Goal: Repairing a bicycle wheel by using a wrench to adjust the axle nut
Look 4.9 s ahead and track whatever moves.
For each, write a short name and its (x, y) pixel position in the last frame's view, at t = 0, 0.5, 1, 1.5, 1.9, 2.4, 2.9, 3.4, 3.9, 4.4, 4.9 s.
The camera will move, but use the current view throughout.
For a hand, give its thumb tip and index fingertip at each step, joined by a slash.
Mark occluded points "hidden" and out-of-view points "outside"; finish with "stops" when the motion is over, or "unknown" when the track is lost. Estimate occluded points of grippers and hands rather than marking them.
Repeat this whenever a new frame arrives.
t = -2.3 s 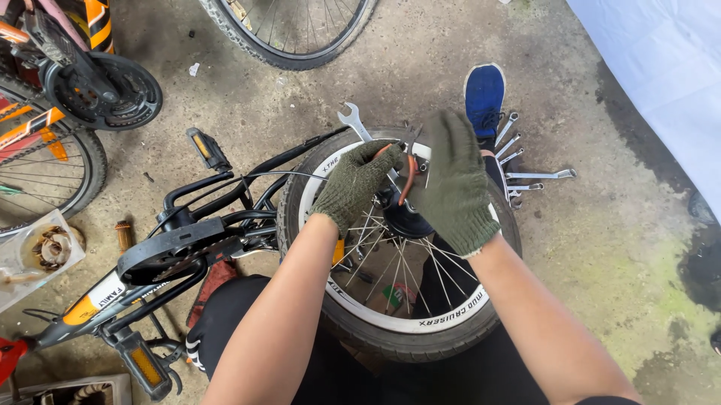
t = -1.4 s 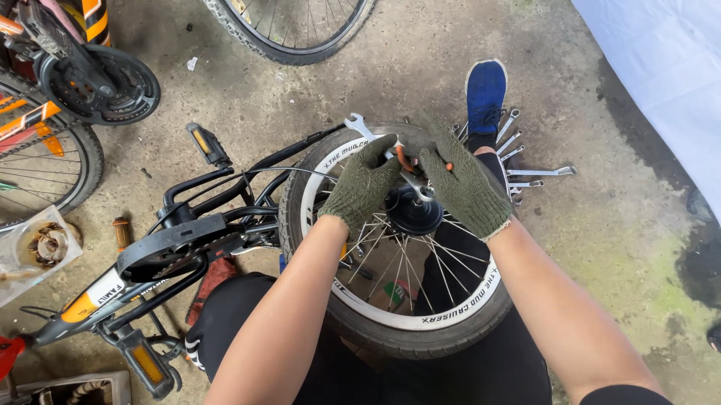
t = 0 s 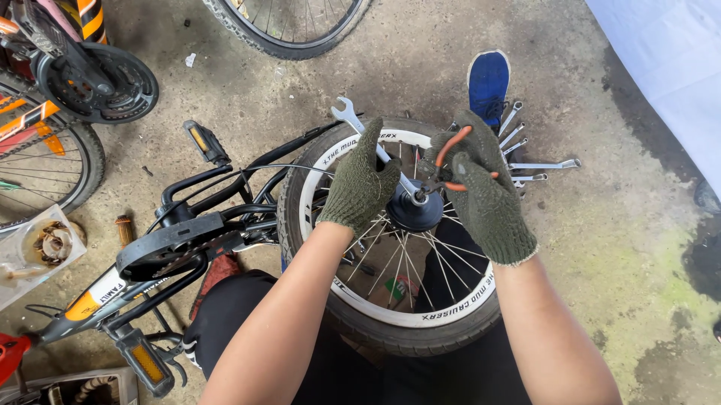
silver combination wrench: (380, 152) (382, 151) (383, 151) (383, 153) (382, 153) (378, 151) (367, 159) (359, 182) (357, 215) (358, 218) (374, 234)
left hand: (401, 167)/(384, 123) (401, 166)/(385, 123) (402, 169)/(385, 124) (404, 168)/(376, 120) (404, 167)/(369, 117) (396, 159)/(343, 114) (340, 116)/(337, 118) (297, 140)/(319, 159) (344, 194)/(351, 211) (345, 234)/(352, 211) (376, 263)/(366, 246)
right hand: (457, 161)/(458, 121) (438, 178)/(426, 148) (421, 185)/(420, 158) (436, 175)/(446, 121) (430, 173)/(440, 149) (427, 160)/(439, 139) (426, 160)/(442, 147) (428, 159)/(443, 142) (436, 162)/(447, 143) (430, 172)/(440, 147) (426, 174)/(431, 144)

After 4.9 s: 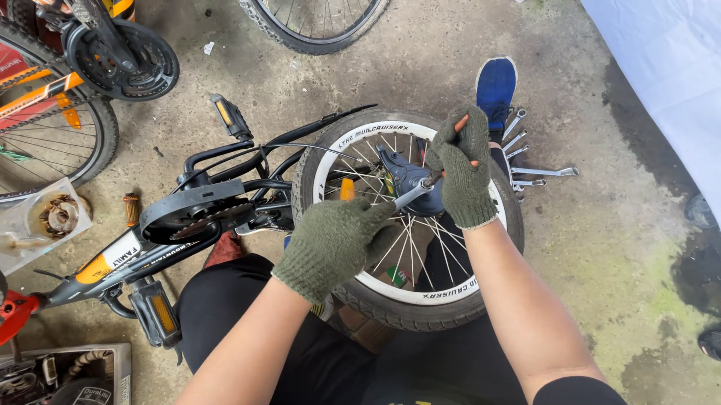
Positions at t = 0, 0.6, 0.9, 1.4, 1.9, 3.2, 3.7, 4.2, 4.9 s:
silver combination wrench: (389, 208) (408, 229) (420, 239) (450, 234) (435, 240) (432, 231) (445, 225) (464, 199) (468, 185)
orange-handled pliers: (453, 156) (453, 158) (452, 157) (454, 153) (452, 147) (452, 140) (448, 144) (449, 141) (444, 136)
left hand: (392, 229)/(383, 215) (427, 276)/(422, 241) (428, 294)/(435, 262) (475, 300)/(479, 271) (481, 181)/(451, 97) (481, 137)/(478, 105) (475, 140)/(477, 119) (475, 142)/(477, 121) (464, 139)/(467, 131)
right hand: (441, 156)/(448, 127) (441, 159)/(455, 130) (440, 159)/(457, 130) (442, 155)/(456, 128) (442, 152)/(454, 127) (396, 228)/(434, 183) (432, 236)/(433, 202) (466, 213)/(447, 189) (468, 194)/(461, 184)

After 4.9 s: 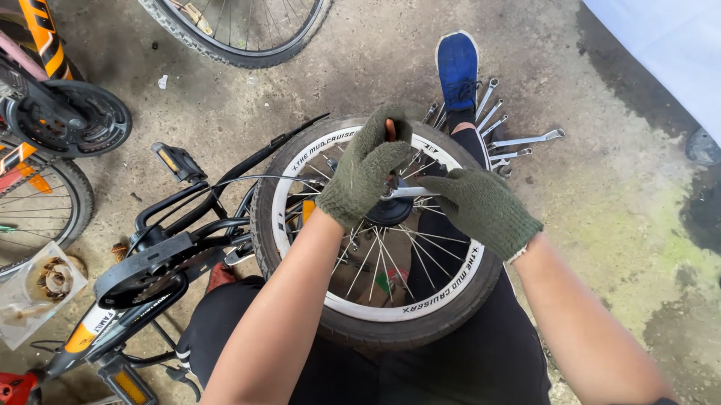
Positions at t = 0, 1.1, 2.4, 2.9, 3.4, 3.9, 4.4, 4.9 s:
silver combination wrench: (431, 191) (421, 202) (419, 205) (422, 202) (423, 183) (420, 183) (417, 197) (419, 194)
orange-handled pliers: (391, 149) (378, 153) (396, 151) (404, 156) (407, 153) (383, 147) (369, 150) (374, 150)
left hand: (411, 150)/(416, 138) (380, 153)/(392, 83) (415, 150)/(422, 132) (403, 138)/(423, 126) (404, 132)/(432, 132) (398, 132)/(402, 114) (376, 136)/(390, 97) (374, 142)/(391, 95)
right hand: (438, 196)/(429, 186) (436, 211)/(424, 191) (430, 219)/(417, 196) (418, 209)/(432, 203) (431, 181)/(428, 171) (426, 183)/(419, 170) (419, 209)/(419, 195) (421, 195)/(429, 188)

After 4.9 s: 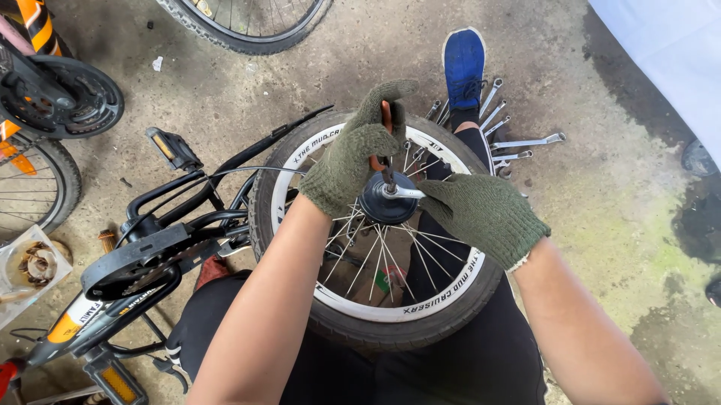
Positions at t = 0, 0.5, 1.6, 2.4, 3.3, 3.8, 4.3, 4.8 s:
orange-handled pliers: (383, 149) (381, 151) (388, 152) (400, 155) (390, 151) (395, 155) (403, 154) (404, 149)
left hand: (384, 139)/(403, 92) (395, 140)/(396, 72) (379, 134)/(404, 101) (394, 128)/(409, 102) (405, 153)/(428, 118) (407, 160)/(428, 128) (405, 138)/(425, 96) (405, 112)/(420, 141)
right hand: (430, 197)/(438, 189) (423, 207)/(426, 194) (421, 212)/(432, 206) (425, 214)/(429, 203) (422, 217)/(430, 207) (426, 227)/(432, 214) (428, 222)/(433, 213) (422, 216)/(430, 211)

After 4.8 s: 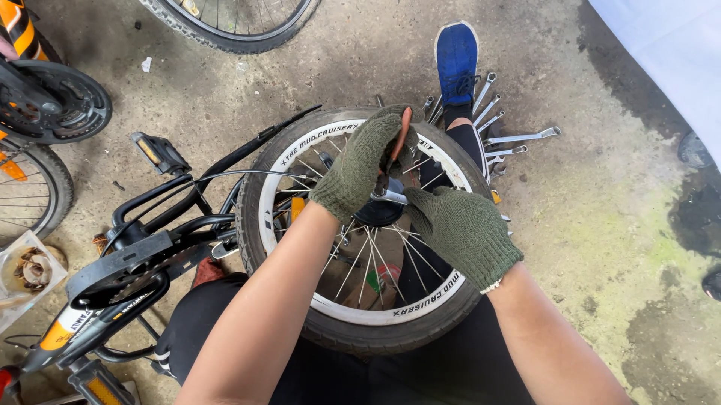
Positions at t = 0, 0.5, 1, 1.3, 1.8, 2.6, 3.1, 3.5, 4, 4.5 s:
silver combination wrench: (415, 202) (414, 203) (416, 199) (420, 188) (418, 197) (418, 197) (376, 163) stops
orange-handled pliers: (393, 152) (396, 148) (404, 151) (399, 158) (379, 151) (378, 149) (400, 150) (398, 158) (395, 157) (391, 159)
left hand: (393, 115)/(409, 143) (405, 117)/(410, 136) (411, 124)/(418, 144) (414, 127)/(415, 145) (378, 122)/(400, 106) (384, 127)/(403, 90) (407, 132)/(414, 105) (390, 124)/(396, 95) (385, 125)/(388, 108) (372, 112)/(378, 117)
right hand: (414, 219)/(422, 213) (410, 217)/(423, 214) (410, 209)/(416, 197) (409, 192)/(415, 176) (411, 208)/(417, 196) (421, 220)/(413, 181) (397, 170)/(406, 115) (420, 132)/(426, 108) (418, 131)/(416, 116) (405, 132)/(401, 122)

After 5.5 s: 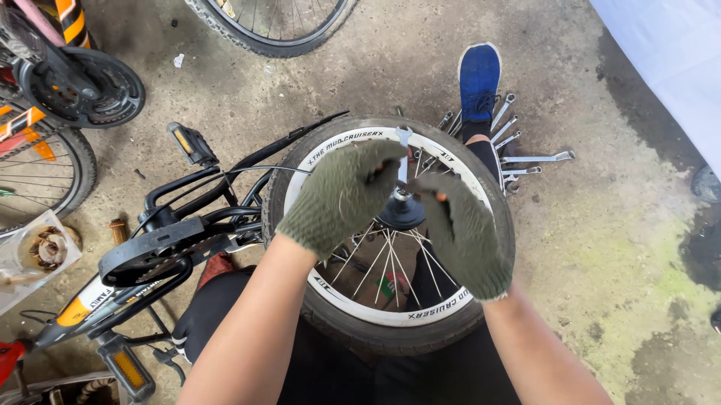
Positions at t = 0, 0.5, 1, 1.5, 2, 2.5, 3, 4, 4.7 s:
orange-handled pliers: (408, 188) (395, 227) (389, 233) (396, 222) (398, 224) (403, 224) (406, 223) (401, 220) (385, 205)
left hand: (401, 165)/(408, 157) (383, 215)/(378, 195) (376, 210)/(370, 174) (379, 217)/(374, 189) (382, 208)/(379, 191) (391, 208)/(393, 202) (396, 207)/(403, 203) (420, 224)/(401, 206) (400, 217)/(366, 171)
right hand: (421, 196)/(419, 183) (405, 255)/(392, 251) (388, 270)/(384, 250) (397, 243)/(415, 193) (397, 243)/(399, 232) (419, 249)/(408, 230) (417, 247)/(406, 226) (402, 276)/(389, 246) (458, 189)/(432, 171)

